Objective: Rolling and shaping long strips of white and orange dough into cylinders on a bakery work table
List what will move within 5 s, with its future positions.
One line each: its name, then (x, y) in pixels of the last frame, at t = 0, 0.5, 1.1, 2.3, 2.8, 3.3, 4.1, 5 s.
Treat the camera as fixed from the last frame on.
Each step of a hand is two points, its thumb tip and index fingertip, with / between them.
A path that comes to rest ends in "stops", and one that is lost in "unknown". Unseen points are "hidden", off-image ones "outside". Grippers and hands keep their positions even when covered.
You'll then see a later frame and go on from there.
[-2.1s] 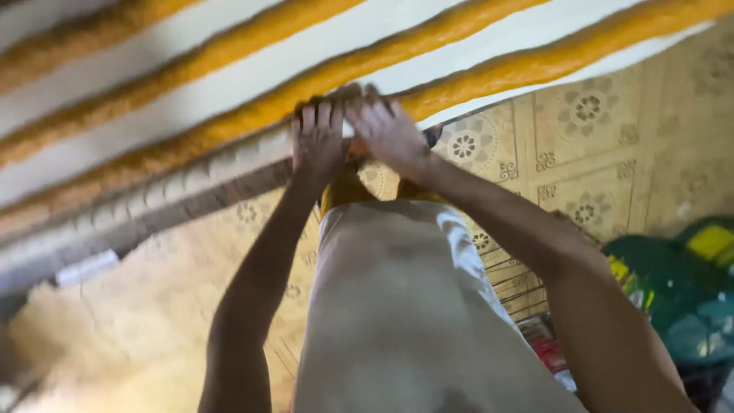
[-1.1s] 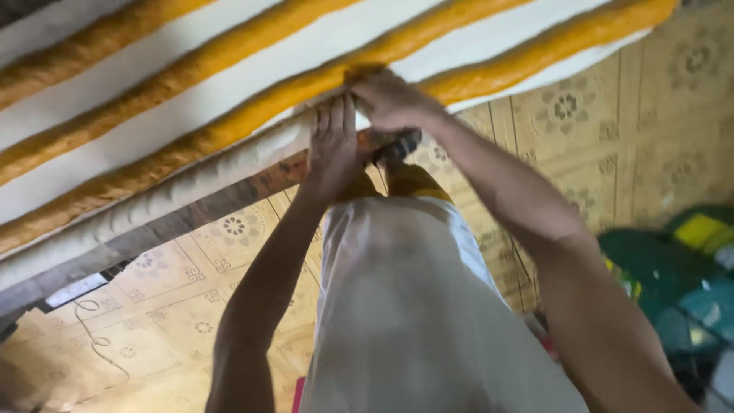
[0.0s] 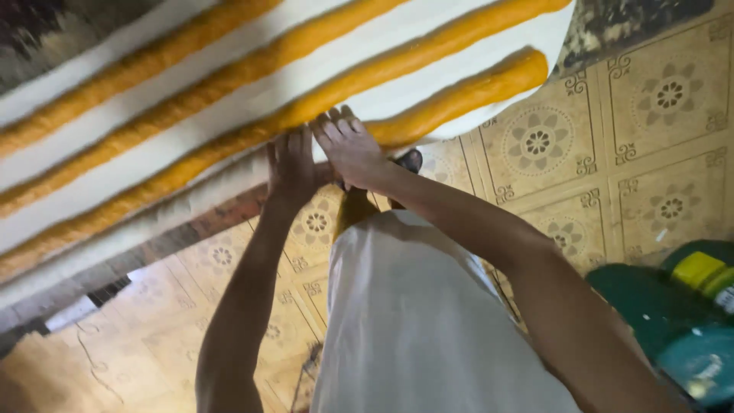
white dough sheet with orange strips: (252, 103) (227, 98) (317, 39) (299, 34) (372, 34) (429, 9) outside outside
left hand: (337, 168)/(307, 127) (352, 175)/(333, 125) (381, 148)/(364, 112) (421, 123)/(411, 78) (453, 121)/(438, 68) (480, 109)/(470, 53) (531, 81)/(516, 29) (615, 39)/(588, 0)
right hand: (352, 188)/(317, 130) (338, 131)/(335, 125) (375, 131)/(373, 111) (423, 97)/(410, 65) (475, 127)/(456, 71) (510, 81)/(496, 42) (548, 89)/(543, 22) (610, 31)/(604, 13)

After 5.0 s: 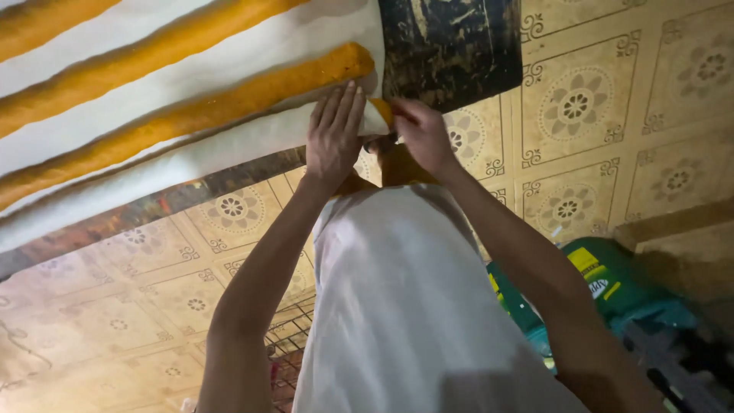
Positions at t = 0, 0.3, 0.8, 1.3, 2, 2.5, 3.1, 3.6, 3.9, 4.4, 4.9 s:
white dough sheet with orange strips: (189, 98) (182, 100) (186, 81) (179, 91) (134, 97) (88, 103) (92, 132) outside stops
left hand: (386, 133)/(362, 91) (365, 135)/(369, 98) (394, 132)/(368, 88) (375, 123)/(362, 86) (325, 145)/(310, 103) (355, 134)/(326, 94) (341, 163)/(304, 115) (234, 278)/(225, 269) (261, 290)/(255, 283) (289, 295)/(288, 289) (247, 327)/(250, 321)
right hand: (390, 120)/(387, 100) (381, 133)/(360, 120) (382, 130)/(374, 88) (388, 122)/(373, 79) (351, 137)/(336, 90) (338, 136)/(326, 89) (361, 140)/(329, 105) (264, 192)/(246, 166) (244, 239)/(230, 226) (185, 284)/(174, 276) (168, 281)/(160, 274)

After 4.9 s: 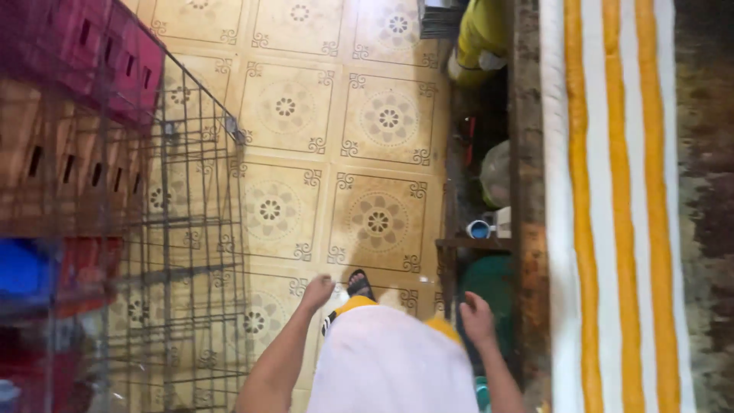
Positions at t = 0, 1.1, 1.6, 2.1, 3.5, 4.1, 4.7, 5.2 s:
left hand: (334, 283)/(329, 277) (296, 53)/(297, 63) outside outside outside outside outside outside
right hand: (464, 305)/(466, 294) outside outside outside outside outside outside outside

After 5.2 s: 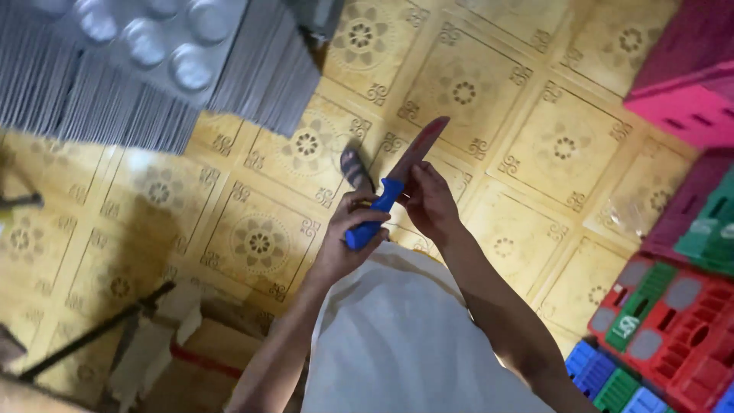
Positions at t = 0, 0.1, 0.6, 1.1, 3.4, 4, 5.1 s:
blue-handled knife: (396, 184) (430, 121) outside outside outside outside outside
left hand: (387, 232)/(389, 214) (407, 195)/(409, 166) outside outside outside outside outside
right hand: (415, 167)/(412, 169) (438, 135)/(437, 134) outside outside outside outside outside

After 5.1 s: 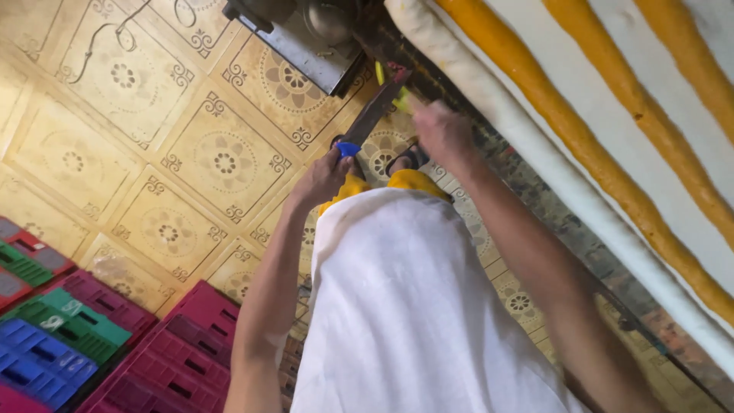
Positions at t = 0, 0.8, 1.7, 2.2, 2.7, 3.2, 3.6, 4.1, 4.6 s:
blue-handled knife: (367, 122) (349, 114) (367, 121) (359, 117) (346, 115) (355, 119) (362, 120) (349, 118) (336, 111)
scraper with yellow-green handle: (400, 100) (379, 110) (412, 89) (387, 125) (384, 116) (400, 100) (399, 98) (390, 111) (407, 103)
left hand: (348, 157)/(345, 157) (329, 149)/(322, 151) (350, 160)/(344, 161) (331, 161)/(328, 134) (320, 148)/(320, 128) (330, 152)/(328, 134) (339, 155)/(336, 136) (325, 147)/(327, 130) (311, 135)/(315, 121)
right hand: (418, 124)/(410, 112) (374, 131)/(370, 119) (421, 105)/(410, 84) (391, 150)/(386, 139) (385, 138)/(375, 118) (412, 117)/(399, 99) (418, 116)/(403, 100) (394, 132)/(387, 121) (405, 121)/(399, 100)

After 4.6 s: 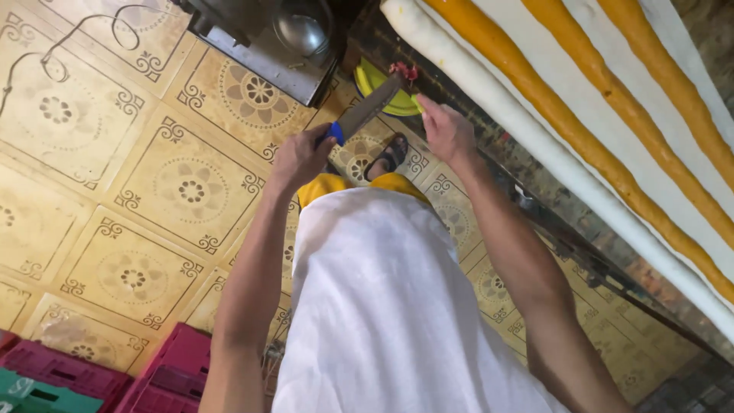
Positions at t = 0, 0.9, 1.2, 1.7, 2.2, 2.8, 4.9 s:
blue-handled knife: (360, 114) (343, 66) (411, 50) (472, 40) (526, 8) outside (508, 80)
scraper with yellow-green handle: (415, 100) (408, 88) (531, 6) outside outside stops
small red dough scrap: (405, 72) (386, 65) outside outside hidden hidden hidden
left hand: (340, 141)/(337, 127) (347, 126)/(339, 113) (414, 110)/(408, 100) (490, 91)/(463, 87) (540, 63)/(515, 62) (460, 69)/(444, 48) unknown
right hand: (424, 115)/(415, 96) (438, 94)/(428, 73) (583, 7)/outside outside outside (475, 113)/(474, 69) (523, 87)/(508, 69)

